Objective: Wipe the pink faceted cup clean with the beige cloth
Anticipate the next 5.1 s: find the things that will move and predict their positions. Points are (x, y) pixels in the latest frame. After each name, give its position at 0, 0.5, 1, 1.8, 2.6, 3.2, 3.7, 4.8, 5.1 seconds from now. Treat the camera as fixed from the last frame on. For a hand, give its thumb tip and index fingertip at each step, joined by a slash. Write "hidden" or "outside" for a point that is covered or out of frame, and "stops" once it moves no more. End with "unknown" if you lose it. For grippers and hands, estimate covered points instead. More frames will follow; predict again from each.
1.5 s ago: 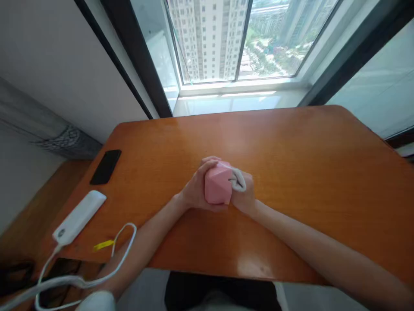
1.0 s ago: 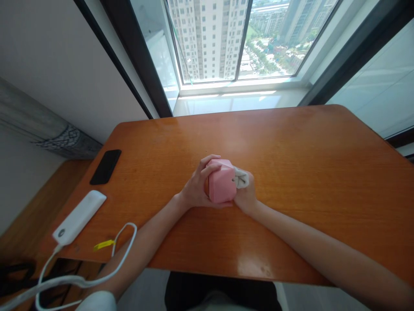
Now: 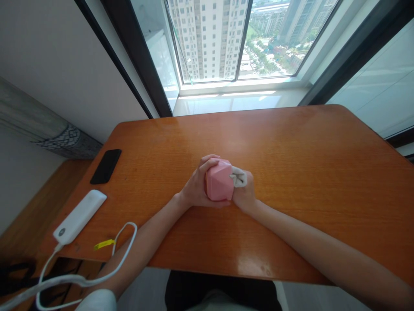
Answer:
beige cloth: (239, 177) (239, 175) (238, 177) (238, 173) (232, 184) (235, 178) (232, 185) (225, 192) (234, 184)
left hand: (228, 209)/(216, 164) (227, 208)/(215, 162) (218, 218)/(209, 154) (225, 209)/(218, 164) (210, 188)/(218, 158) (217, 196)/(215, 157) (213, 194)/(217, 157) (206, 181)/(220, 162) (208, 201)/(216, 155)
right hand: (223, 175)/(226, 184) (223, 173)/(224, 183) (224, 171)/(223, 180) (222, 173)/(225, 183) (223, 180)/(225, 190) (224, 175)/(228, 186) (221, 179)/(225, 188) (223, 183)/(222, 191) (222, 176)/(228, 187)

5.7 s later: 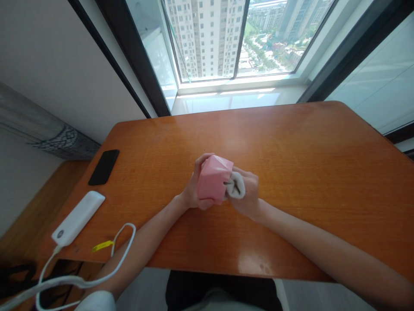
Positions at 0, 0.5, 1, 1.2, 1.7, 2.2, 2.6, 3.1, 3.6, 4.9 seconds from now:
beige cloth: (235, 185) (235, 179) (232, 187) (234, 182) (236, 180) (236, 182) (235, 183) (235, 183) (242, 180) (241, 178)
left hand: (217, 215)/(209, 157) (219, 209)/(210, 156) (217, 204)/(216, 158) (222, 205)/(213, 157) (226, 203)/(215, 157) (224, 204)/(214, 156) (220, 202)/(216, 156) (218, 197)/(219, 156) (219, 194)/(215, 174) (224, 205)/(221, 160)

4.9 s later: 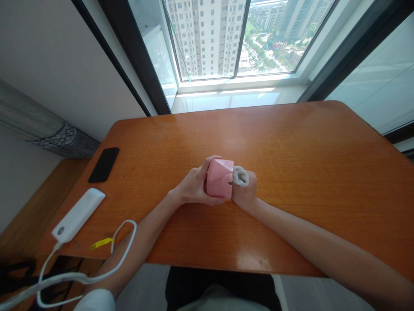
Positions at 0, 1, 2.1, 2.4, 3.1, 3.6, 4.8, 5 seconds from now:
left hand: (224, 203)/(221, 158) (219, 188)/(220, 172) (222, 206)/(219, 162) (223, 209)/(220, 161) (223, 209)/(220, 162) (222, 207)/(226, 168) (220, 197)/(220, 171) (221, 203)/(219, 167)

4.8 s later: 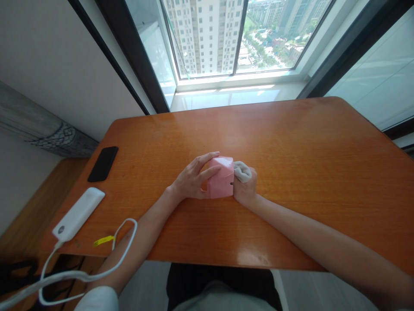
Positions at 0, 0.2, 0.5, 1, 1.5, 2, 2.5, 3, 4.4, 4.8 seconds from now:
beige cloth: (242, 172) (242, 173) (241, 174) (240, 173) (239, 174) (238, 175) (239, 175) (236, 178) stops
left hand: (219, 194)/(219, 169) (220, 200)/(218, 164) (222, 207)/(219, 158) (221, 206)/(221, 157) (215, 197)/(219, 151) (219, 206)/(215, 156) (222, 205)/(219, 160) (219, 205)/(222, 164) (208, 173)/(211, 158) (214, 174)/(217, 153)
right hand: (225, 170)/(232, 181) (224, 172)/(232, 182) (224, 172)/(228, 180) (224, 172)/(232, 183) (224, 172)/(231, 184) (223, 172)/(230, 183) (222, 172)/(232, 185) (222, 175)/(231, 189) stops

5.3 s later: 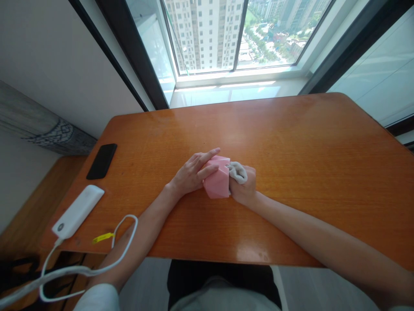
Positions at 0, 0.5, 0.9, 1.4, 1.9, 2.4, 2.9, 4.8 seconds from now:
left hand: (213, 173)/(219, 169) (217, 183)/(219, 164) (219, 194)/(221, 159) (217, 207)/(222, 162) (218, 205)/(219, 176) (218, 201)/(218, 174) unknown

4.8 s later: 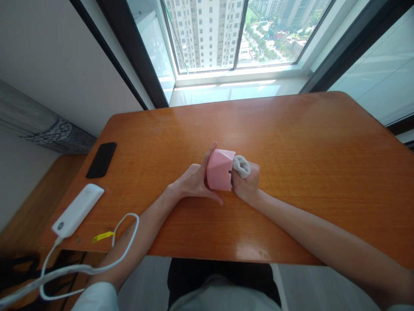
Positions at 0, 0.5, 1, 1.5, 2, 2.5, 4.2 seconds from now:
pink faceted cup: (220, 170) (219, 172) (214, 178) (217, 171) (219, 170) (218, 172) (228, 164)
beige cloth: (241, 167) (240, 168) (232, 180) (236, 169) (240, 164) (239, 166) (242, 150)
left hand: (222, 205)/(220, 152) (221, 201)/(220, 154) (216, 195)/(225, 170) (216, 197)/(219, 148) (223, 198)/(216, 144) (222, 198)/(217, 150) (217, 173)/(226, 165)
right hand: (228, 166)/(234, 179) (227, 167)/(233, 180) (221, 178)/(226, 187) (226, 168)/(232, 181) (227, 163)/(232, 175) (227, 166)/(233, 178) (231, 148)/(225, 157)

